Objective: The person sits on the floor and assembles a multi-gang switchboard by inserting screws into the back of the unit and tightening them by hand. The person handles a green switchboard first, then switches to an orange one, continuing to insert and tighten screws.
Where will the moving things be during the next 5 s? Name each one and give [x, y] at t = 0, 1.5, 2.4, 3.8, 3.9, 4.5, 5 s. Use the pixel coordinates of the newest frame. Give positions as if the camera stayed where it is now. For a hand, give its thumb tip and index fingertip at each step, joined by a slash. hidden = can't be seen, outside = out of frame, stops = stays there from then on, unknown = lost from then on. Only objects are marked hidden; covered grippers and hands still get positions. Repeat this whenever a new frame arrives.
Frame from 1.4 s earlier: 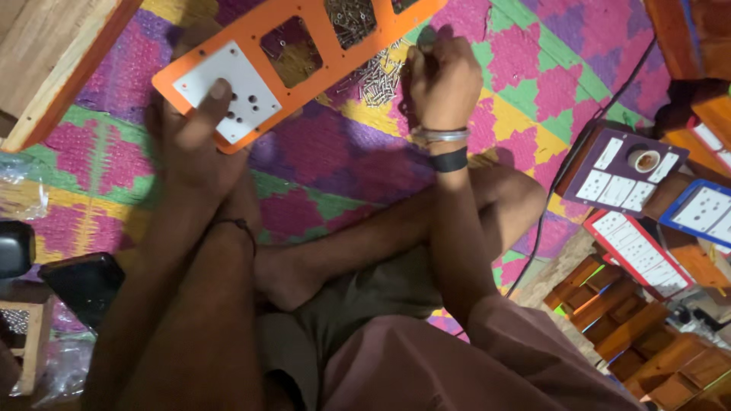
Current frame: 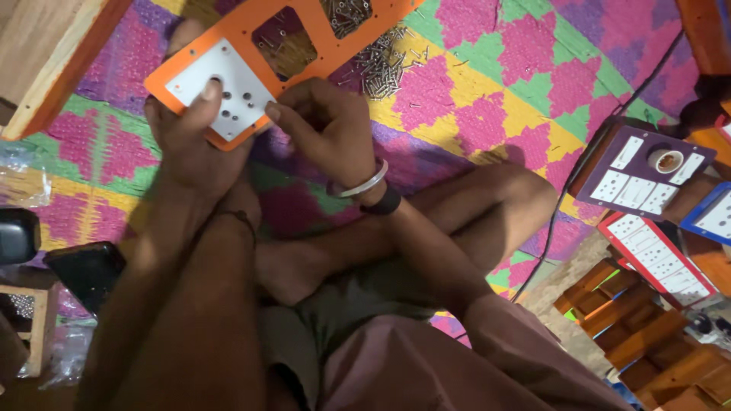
orange switchboard plate with white socket: [306, 32] [287, 53] [318, 26] [333, 48] [329, 43] [239, 35] [244, 32]
left hand: [219, 89]/[220, 57] [241, 113]/[197, 82] [242, 98]/[238, 72] [267, 108]/[236, 66] [261, 111]/[234, 66] [132, 96]/[155, 43] [147, 107]/[156, 55]
right hand: [277, 110]/[287, 110] [443, 63]/[447, 59] [254, 126]/[262, 124] [282, 83]/[292, 74] [280, 86]/[303, 75] outside outside

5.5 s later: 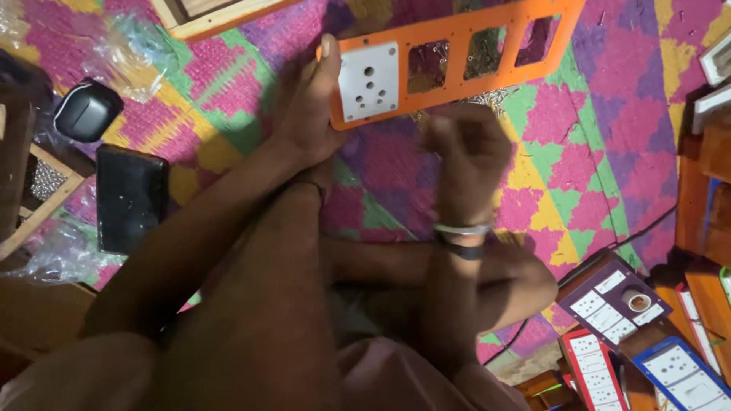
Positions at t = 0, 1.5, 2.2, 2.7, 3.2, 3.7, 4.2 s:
orange switchboard plate with white socket: [457, 57] [493, 109] [505, 98] [512, 108] [462, 83] [404, 41] [410, 43]
left hand: [334, 55]/[376, 73] [363, 110]/[367, 67] [414, 154]/[430, 69] [374, 133]/[450, 134] [364, 89]/[388, 46] [325, 47]/[382, 45] [331, 55]/[379, 48]
right hand: [441, 121]/[449, 116] [506, 128]/[501, 121] [522, 123]/[515, 121] [543, 114]/[529, 112] [545, 66]/[515, 79] [450, 63]/[451, 51] [450, 73]/[454, 71]

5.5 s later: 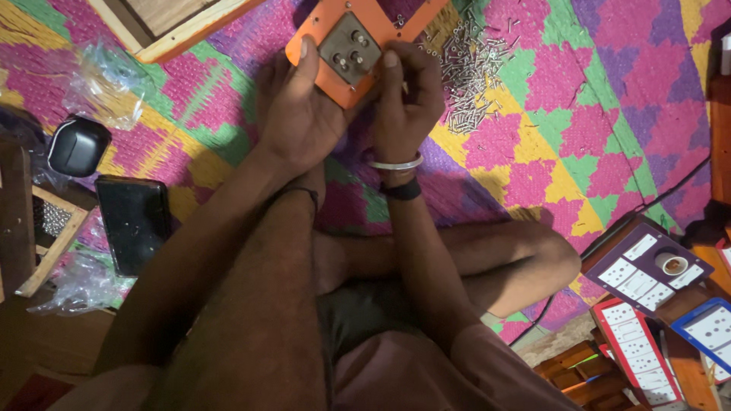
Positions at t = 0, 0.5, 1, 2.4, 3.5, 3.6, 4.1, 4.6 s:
orange switchboard plate with white socket: [377, 21] [374, 21] [371, 12] [375, 6] outside outside outside [442, 2]
left hand: [302, 44]/[354, 30] [298, 45]/[356, 31] [295, 42]/[353, 32] [294, 48]/[345, 32] [363, 79]/[358, 58] [363, 79]/[368, 57] [366, 85]/[344, 63] [372, 86]/[359, 31]
right hand: [392, 59]/[393, 54] [383, 63]/[388, 57] [372, 96]/[379, 61] [428, 30]/[425, 22] [399, 34]/[402, 26] [400, 34]/[404, 28] [404, 36]/[406, 31] [423, 27]/[436, 33]

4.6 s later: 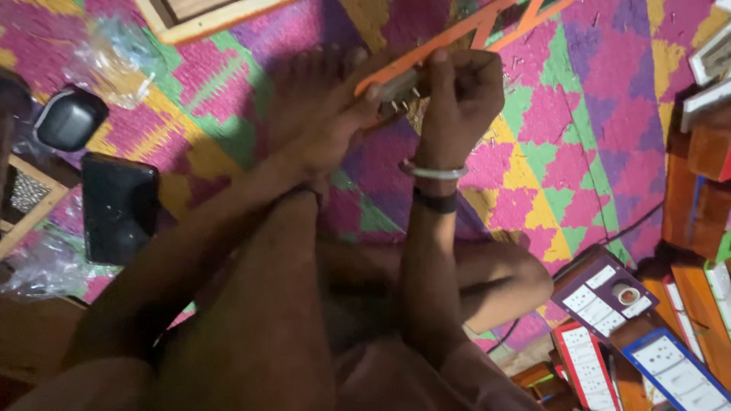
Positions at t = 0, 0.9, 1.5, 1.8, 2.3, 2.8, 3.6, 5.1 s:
orange switchboard plate with white socket: [457, 37] [501, 53] [517, 49] [517, 50] [372, 29] [367, 33] [361, 37] [391, 30]
left hand: [381, 104]/[373, 50] [380, 118]/[361, 74] [384, 118]/[357, 60] [400, 118]/[372, 61] [346, 70]/[322, 30] [350, 68]/[325, 31] [345, 69]/[322, 33] [366, 78]/[346, 42]
right hand: [438, 56]/[448, 63] [476, 94]/[474, 83] [497, 85]/[488, 90] [496, 79]/[486, 84] [463, 32]/[466, 25] [420, 53]/[420, 36] [414, 63]/[417, 56] [389, 88]/[396, 74]

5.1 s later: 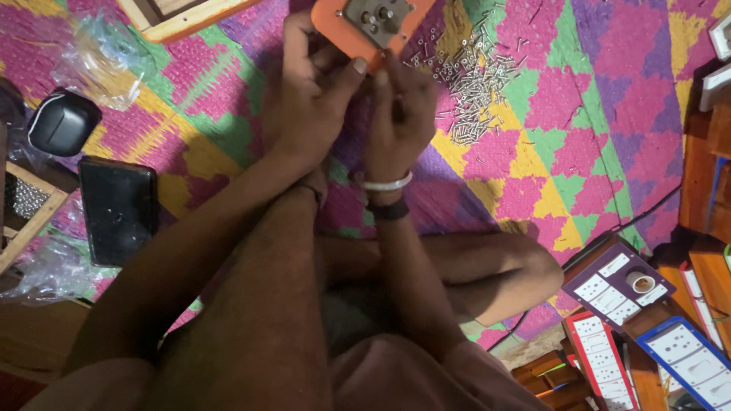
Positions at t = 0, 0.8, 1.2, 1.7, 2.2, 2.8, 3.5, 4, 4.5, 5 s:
orange switchboard plate with white socket: [383, 16] [357, 11] [376, 6] outside outside outside outside outside outside outside
left hand: [358, 68]/[335, 30] [343, 59]/[311, 21] [350, 62]/[326, 21] [374, 59]/[345, 12] [381, 66]/[356, 21] [379, 64]/[352, 18] [378, 59]/outside [373, 61]/[355, 5] [380, 66]/[351, 17] [377, 67]/[353, 14]
right hand: [381, 78]/[388, 63] [426, 41]/[431, 31] [427, 23]/[433, 23] [375, 21]/[380, 5] [379, 20]/[383, 2] [375, 16]/[383, 1] [381, 9]/outside [377, 9]/outside [372, 34]/[364, 8] [364, 33]/[363, 9]

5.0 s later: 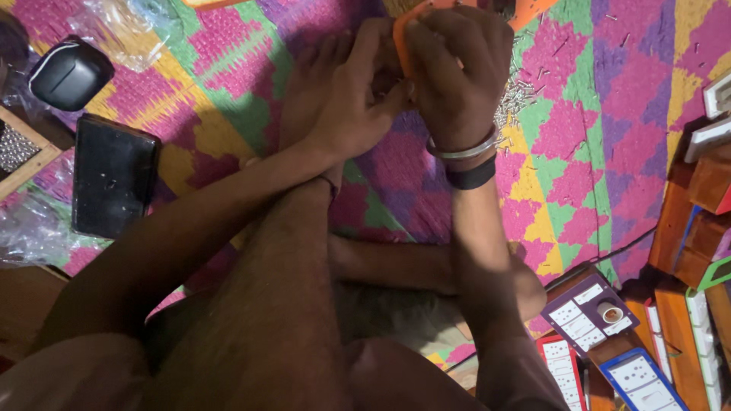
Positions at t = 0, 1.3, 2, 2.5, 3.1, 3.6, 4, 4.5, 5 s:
left hand: [408, 86]/[397, 33] [412, 83]/[394, 20] [407, 86]/[401, 31] [411, 87]/[404, 26] [411, 89]/[399, 17] [409, 80]/[407, 18] [405, 85]/[398, 18] [399, 80]/[387, 18] [399, 80]/[385, 21]
right hand: [408, 53]/[415, 32] [429, 34]/[438, 30] [423, 40]/[431, 30] [425, 34]/[437, 21] [420, 45]/[431, 36] [426, 39]/[439, 30] [419, 38]/[433, 31] [421, 19]/[439, 23] [412, 42]/[422, 28]

